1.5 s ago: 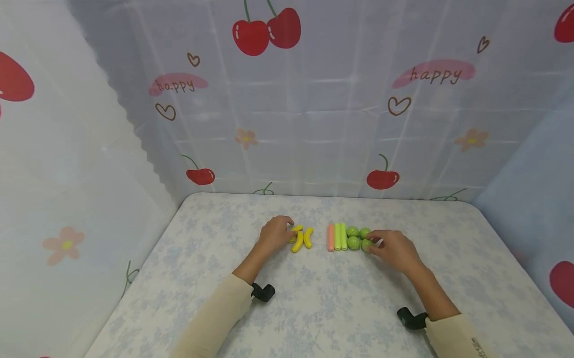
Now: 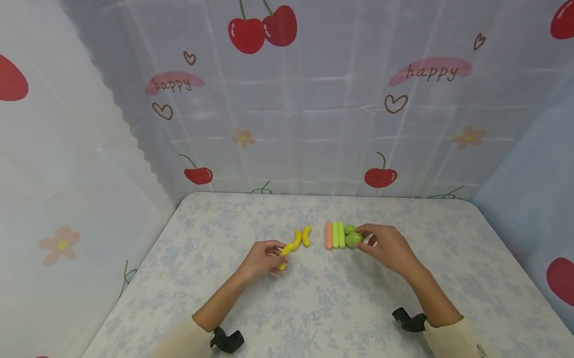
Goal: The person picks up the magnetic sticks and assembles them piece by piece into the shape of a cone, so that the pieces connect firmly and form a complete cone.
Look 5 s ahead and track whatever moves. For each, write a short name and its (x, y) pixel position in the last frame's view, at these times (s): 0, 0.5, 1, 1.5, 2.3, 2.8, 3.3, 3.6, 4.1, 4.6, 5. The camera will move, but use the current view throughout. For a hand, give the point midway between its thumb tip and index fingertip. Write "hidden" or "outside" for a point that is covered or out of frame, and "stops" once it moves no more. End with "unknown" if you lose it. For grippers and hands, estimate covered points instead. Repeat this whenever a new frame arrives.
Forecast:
yellow curved magnetic stick: (283, 255) (294, 271) (302, 282) (304, 285) (308, 295) (306, 295) (306, 294) (305, 294) (305, 292) (306, 288) (306, 285)
yellow curved magnetic stick: (306, 236) (306, 236) (306, 236) (306, 236) (306, 236) (306, 236) (305, 236) (305, 237) (304, 235) (311, 234) (319, 243)
green magnetic ball: (356, 240) (338, 248) (320, 265) (317, 265) (313, 270) (313, 271) (313, 270) (312, 270) (310, 268) (304, 262) (302, 260)
left hand: (292, 254) (303, 270) (312, 280) (315, 280) (314, 283) (313, 284) (313, 283) (312, 283) (312, 281) (309, 276) (309, 274)
right hand: (358, 240) (340, 251) (322, 266) (319, 267) (316, 270) (317, 244) (309, 233) (305, 235) (309, 233) (318, 239) (325, 248)

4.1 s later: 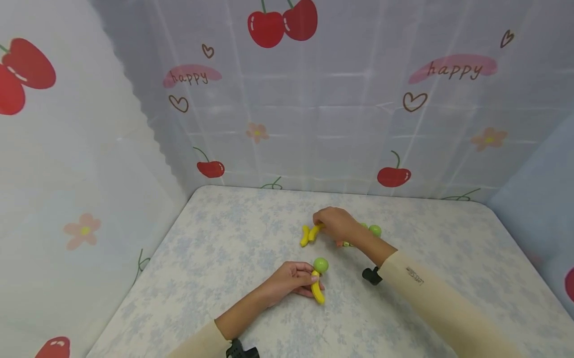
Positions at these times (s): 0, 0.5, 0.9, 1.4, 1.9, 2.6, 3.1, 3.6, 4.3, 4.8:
yellow curved magnetic stick: (315, 232) (323, 232) (331, 240) (330, 246) (324, 251) (317, 257) (317, 255) (316, 256) (315, 253) (314, 252)
green magnetic ball: (321, 266) (315, 259) (313, 257) (314, 257) (311, 267) (306, 276) stops
green magnetic ball: (375, 231) (375, 231) (375, 231) (375, 231) (375, 231) (375, 231) (375, 231) (376, 232) (372, 227) (347, 238)
left hand: (322, 278) (320, 273) (319, 271) (319, 271) (320, 268) (318, 267) (318, 266) (318, 266) (316, 264) (315, 262)
right hand: (320, 230) (329, 236) (337, 246) (336, 250) (330, 253) (335, 245) (372, 223) (376, 231) (373, 226) (348, 240)

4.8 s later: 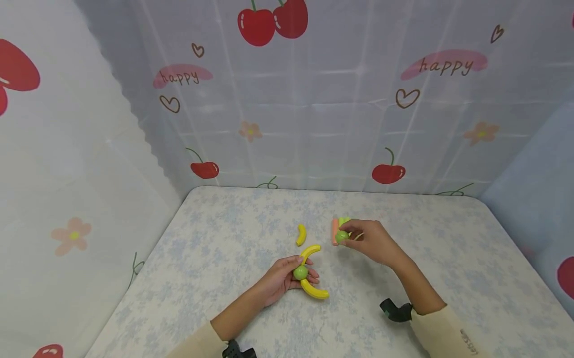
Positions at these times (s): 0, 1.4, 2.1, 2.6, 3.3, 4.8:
yellow curved magnetic stick: (313, 292) (314, 299) (312, 306) stops
yellow curved magnetic stick: (309, 251) (310, 256) (304, 265) stops
yellow curved magnetic stick: (302, 235) (302, 235) (302, 235) (302, 235) (301, 235) (327, 246)
green magnetic ball: (300, 272) (302, 279) (297, 288) stops
green magnetic ball: (342, 237) (325, 253) (321, 262) stops
right hand: (343, 238) (327, 253) (321, 263) (322, 247) (306, 236) (330, 249)

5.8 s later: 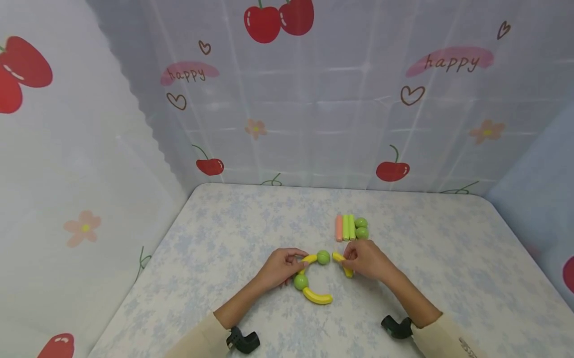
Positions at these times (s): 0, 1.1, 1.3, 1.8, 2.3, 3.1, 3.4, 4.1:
yellow curved magnetic stick: (317, 298) (338, 305) (342, 305) (342, 306) (343, 307) (347, 295) (347, 295) (343, 283)
yellow curved magnetic stick: (306, 262) (308, 282) (308, 285) (308, 285) (308, 286) (315, 302) (315, 306) (319, 305)
yellow curved magnetic stick: (344, 264) (335, 259) (334, 259) (333, 260) (336, 259) (312, 260) (308, 263) (307, 266)
green magnetic ball: (300, 281) (317, 300) (320, 303) (320, 304) (321, 305) (336, 307) (338, 310) (340, 300)
green magnetic ball: (323, 258) (318, 264) (317, 266) (316, 267) (318, 269) (306, 279) (305, 285) (303, 287)
left hand: (312, 260) (311, 272) (311, 275) (307, 260) (336, 256) (316, 264) stops
right hand: (345, 263) (344, 259) (343, 259) (347, 262) (342, 304) (345, 288) (344, 283) (338, 272)

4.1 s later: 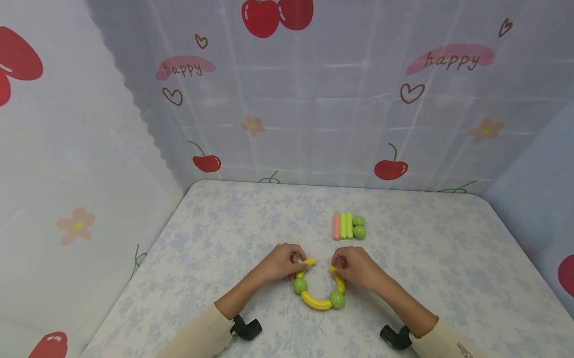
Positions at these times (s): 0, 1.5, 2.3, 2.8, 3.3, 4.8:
green magnetic ball: (359, 232) (356, 235) (325, 258) (321, 259) stops
right hand: (335, 271) (358, 239) (327, 259) (324, 260) (334, 273) (334, 267)

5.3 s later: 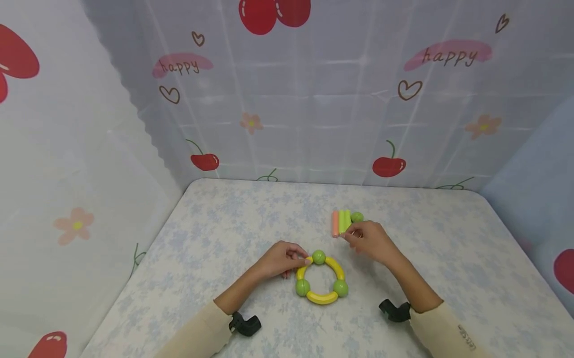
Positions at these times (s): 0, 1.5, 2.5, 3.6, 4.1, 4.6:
lime green straight magnetic stick: (347, 221) (350, 237) (348, 235) (323, 238) (320, 243) (320, 243)
right hand: (345, 238) (357, 250) (352, 243) (326, 250) stops

